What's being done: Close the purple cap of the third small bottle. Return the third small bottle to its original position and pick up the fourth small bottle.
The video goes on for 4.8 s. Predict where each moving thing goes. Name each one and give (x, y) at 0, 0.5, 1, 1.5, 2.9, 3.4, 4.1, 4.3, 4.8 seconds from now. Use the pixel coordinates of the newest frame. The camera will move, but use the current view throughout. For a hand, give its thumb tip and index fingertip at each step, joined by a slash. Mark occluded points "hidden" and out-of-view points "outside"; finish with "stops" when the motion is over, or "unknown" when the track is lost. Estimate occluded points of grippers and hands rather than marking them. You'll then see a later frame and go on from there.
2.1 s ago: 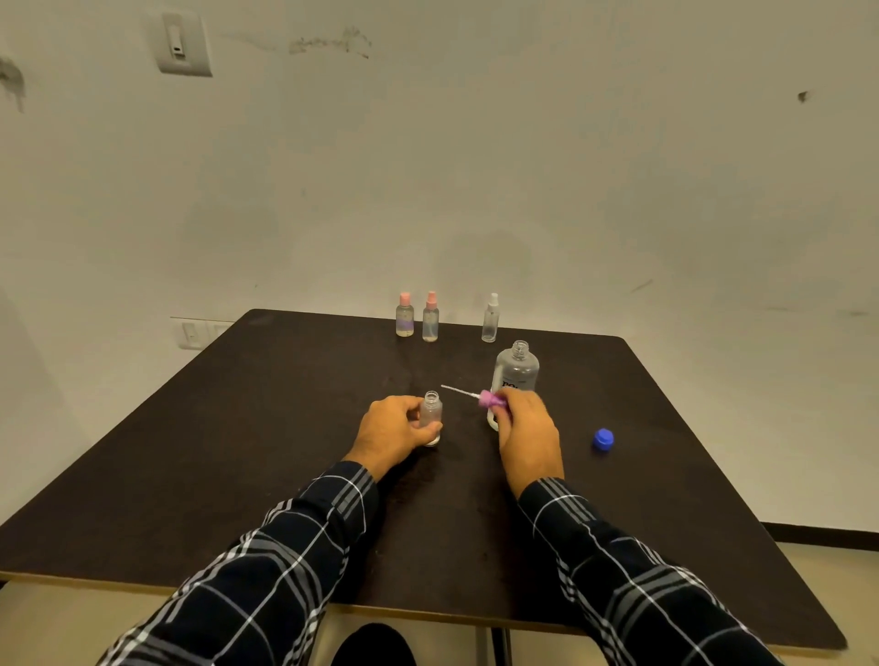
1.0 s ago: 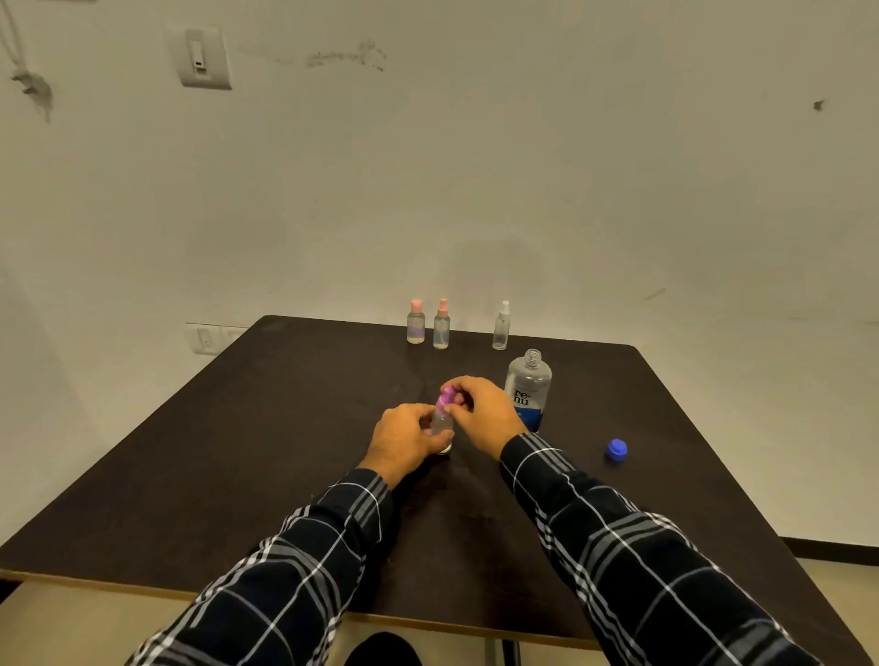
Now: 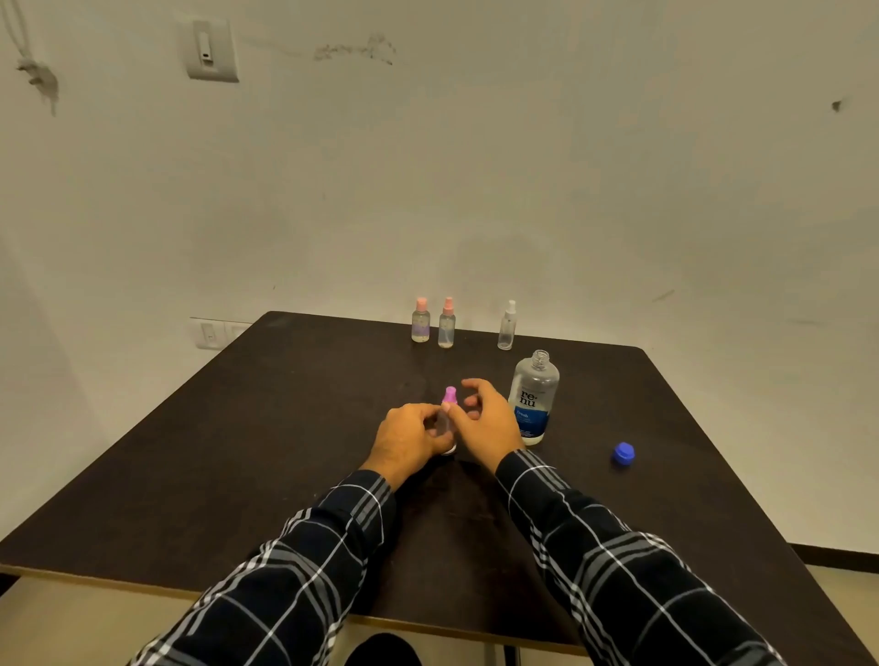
purple spray cap: (449, 397) (450, 398) (453, 399) (466, 394) (482, 309) stops
small clear bottle: (445, 428) (446, 429) (448, 430) (461, 423) (479, 328) stops
white spray cap: (511, 306) (511, 306) (511, 306) (511, 306) (511, 306) (511, 306) (512, 306) (514, 317) (460, 378)
small clear bottle: (507, 332) (507, 332) (507, 332) (507, 332) (507, 332) (507, 332) (511, 325) (512, 337) (455, 411)
large clear bottle with blue label: (533, 398) (533, 398) (533, 398) (533, 398) (546, 359) (547, 359) (549, 358) (548, 360) (543, 398)
left hand: (453, 434)/(451, 425) (451, 440)/(451, 424) (454, 441)/(455, 426) (474, 430)/(467, 411) (483, 333)/(469, 312) (509, 334)/(501, 326) (516, 330)/(503, 324) (519, 342)/(508, 336) (460, 414)/(455, 399)
right hand: (444, 404)/(457, 390) (438, 410)/(445, 397) (439, 408)/(451, 403) (516, 425)/(569, 406) (517, 404)/(558, 390) (518, 405)/(559, 389) (517, 404)/(559, 388) (519, 404)/(560, 390) (508, 435)/(541, 411)

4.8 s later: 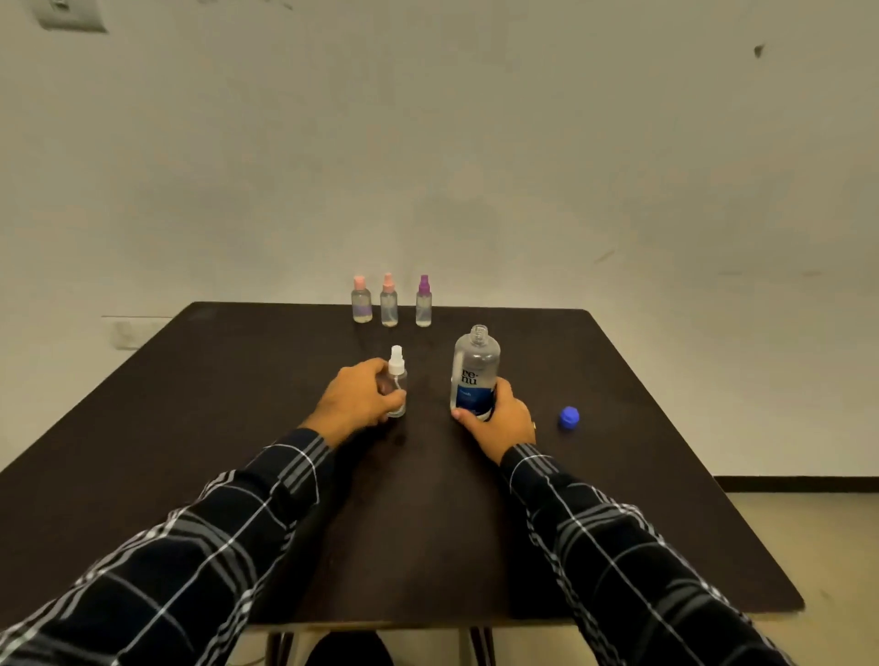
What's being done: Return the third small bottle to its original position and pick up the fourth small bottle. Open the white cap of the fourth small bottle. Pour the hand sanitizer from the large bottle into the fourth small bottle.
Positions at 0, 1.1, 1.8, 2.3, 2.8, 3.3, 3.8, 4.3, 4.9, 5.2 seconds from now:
white spray cap: (397, 358) (393, 387) (394, 387) (394, 387) (396, 388) (402, 365) (452, 349) (429, 420) (443, 444) (443, 444)
small clear bottle: (397, 393) (390, 421) (391, 420) (396, 418) stops
large clear bottle with blue label: (475, 373) (462, 399) stops
left hand: (402, 396)/(396, 380) (403, 429)/(390, 415) (403, 430)/(389, 416) (402, 431)/(391, 415) (401, 433)/(389, 416) (407, 432)/(387, 420) (407, 433)/(390, 418) (405, 433)/(388, 421) (404, 433)/(387, 421) (405, 433)/(398, 400)
right hand: (453, 412)/(486, 383) (389, 399)/(390, 383) (384, 399)/(393, 385) (396, 398)/(394, 375) (370, 405)/(396, 368) (402, 377)/(405, 359) (450, 348)/(444, 346) (426, 421)/(433, 411) (474, 381)/(514, 379) (448, 388)/(487, 356)

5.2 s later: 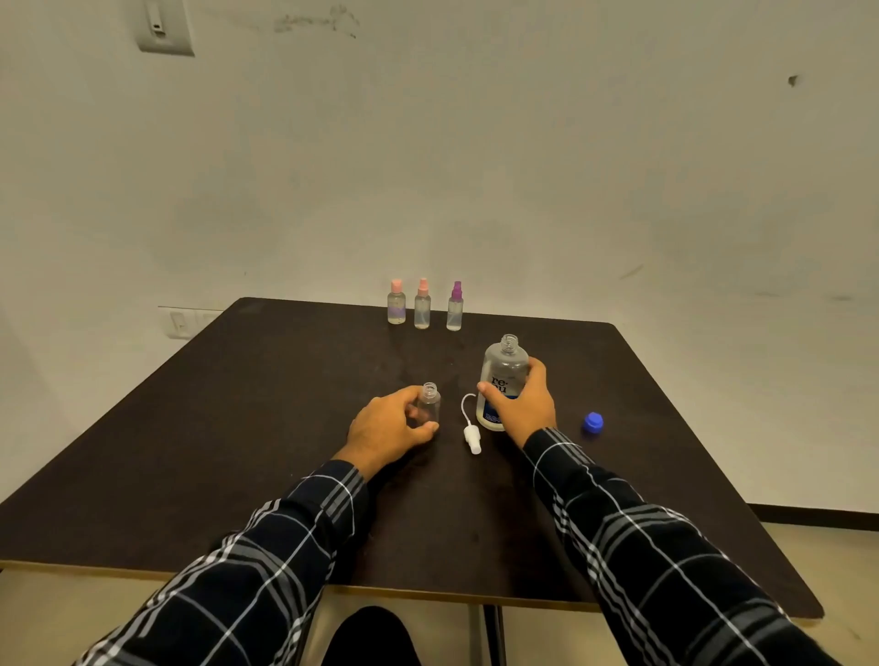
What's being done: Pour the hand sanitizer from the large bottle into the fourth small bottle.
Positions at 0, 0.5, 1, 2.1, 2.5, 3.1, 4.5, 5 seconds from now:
large clear bottle with blue label: (503, 383) (475, 379) (467, 387) (466, 377) (469, 373) (473, 370) stops
right hand: (480, 386)/(518, 359) (467, 405)/(482, 356) (468, 413)/(472, 363) (477, 399)/(469, 351) (485, 393)/(468, 346) (490, 389)/(467, 344) stops

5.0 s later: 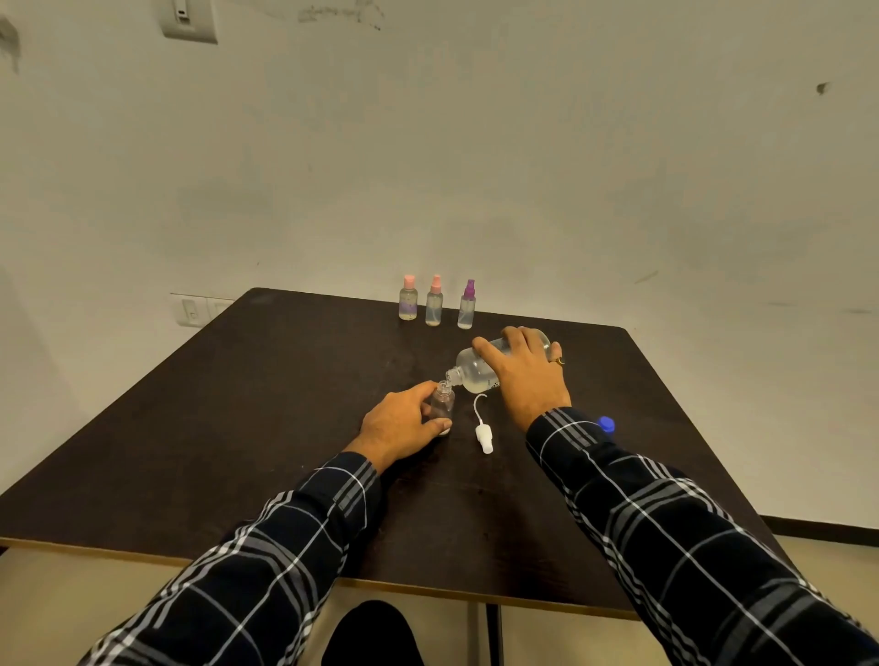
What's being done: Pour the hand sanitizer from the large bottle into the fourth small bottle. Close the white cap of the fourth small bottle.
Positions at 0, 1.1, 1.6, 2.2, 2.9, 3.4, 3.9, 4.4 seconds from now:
large clear bottle with blue label: (497, 363) (497, 361) (496, 361) (496, 364) (495, 361) (489, 371) (526, 384) (530, 375)
right hand: (499, 386)/(478, 339) (502, 386)/(478, 337) (502, 385)/(478, 338) (503, 387)/(479, 339) (500, 386)/(477, 337) (483, 397)/(495, 345) (506, 391)/(538, 365) (476, 430)/(496, 437)

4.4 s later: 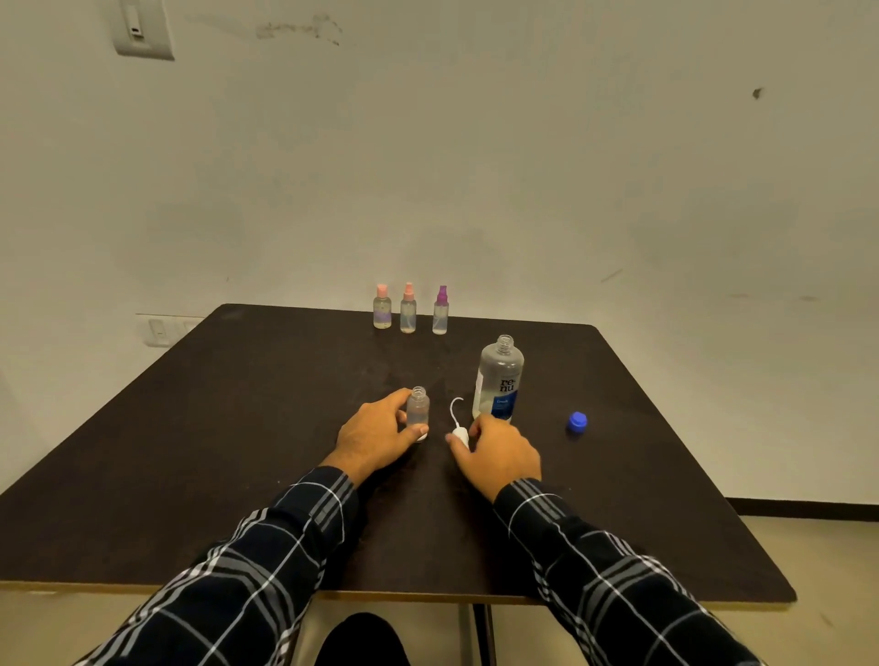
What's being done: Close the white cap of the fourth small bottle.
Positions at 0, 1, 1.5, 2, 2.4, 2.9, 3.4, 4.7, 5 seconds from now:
white spray cap: (460, 435) (484, 383) (455, 381) (419, 383) stops
right hand: (451, 433)/(472, 438) (497, 384)/(486, 373) (461, 378)/(454, 374) (419, 381)/(414, 372) (417, 384)/(405, 380) (409, 394)/(408, 374) (405, 396)/(407, 375) (398, 392)/(420, 383) (405, 395)/(412, 386)

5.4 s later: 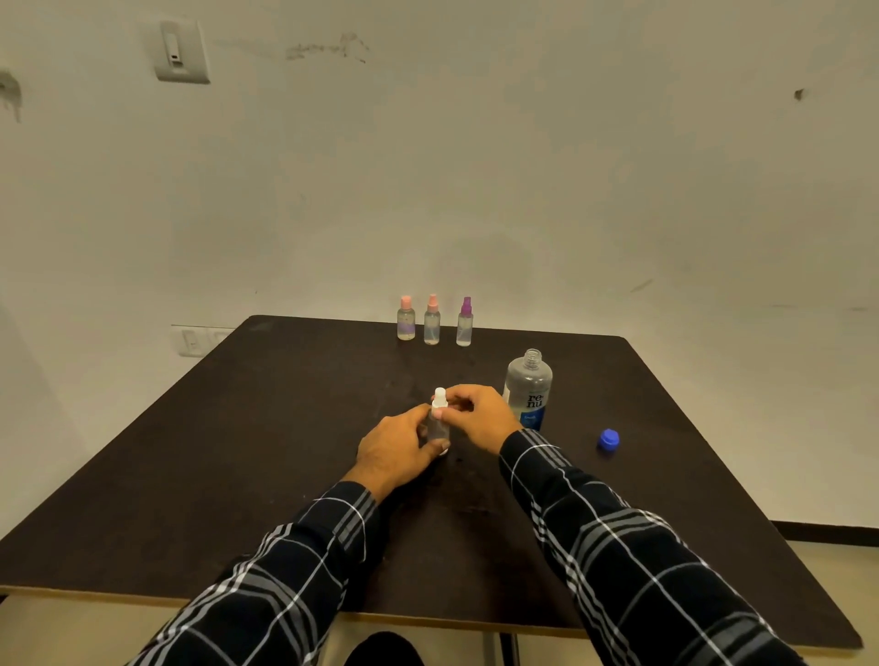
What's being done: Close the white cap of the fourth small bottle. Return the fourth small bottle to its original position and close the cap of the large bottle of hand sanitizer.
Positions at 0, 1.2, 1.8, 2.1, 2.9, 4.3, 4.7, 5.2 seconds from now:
white spray cap: (439, 398) (470, 384) (510, 322) (500, 309) (505, 303) stops
small clear bottle: (438, 430) (467, 412) (506, 343) (499, 330) stops
large clear bottle with blue label: (527, 393) (548, 385) (563, 372) (561, 367) (559, 367) (541, 402) stops
blue bottle cap: (608, 439) (608, 439) (608, 439) (608, 439) (608, 439) (542, 356) stops
left hand: (446, 437)/(435, 412) (475, 418)/(464, 393) (511, 351)/(502, 336) (507, 339)/(492, 328) (523, 332)/(518, 332) (549, 419)/(522, 377) stops
right hand: (435, 413)/(433, 400) (521, 413)/(551, 392) (538, 402)/(572, 388) (540, 399)/(574, 385) (536, 402)/(569, 385) (548, 364)/(538, 342) (544, 361)/(533, 342) (536, 359)/(541, 345)

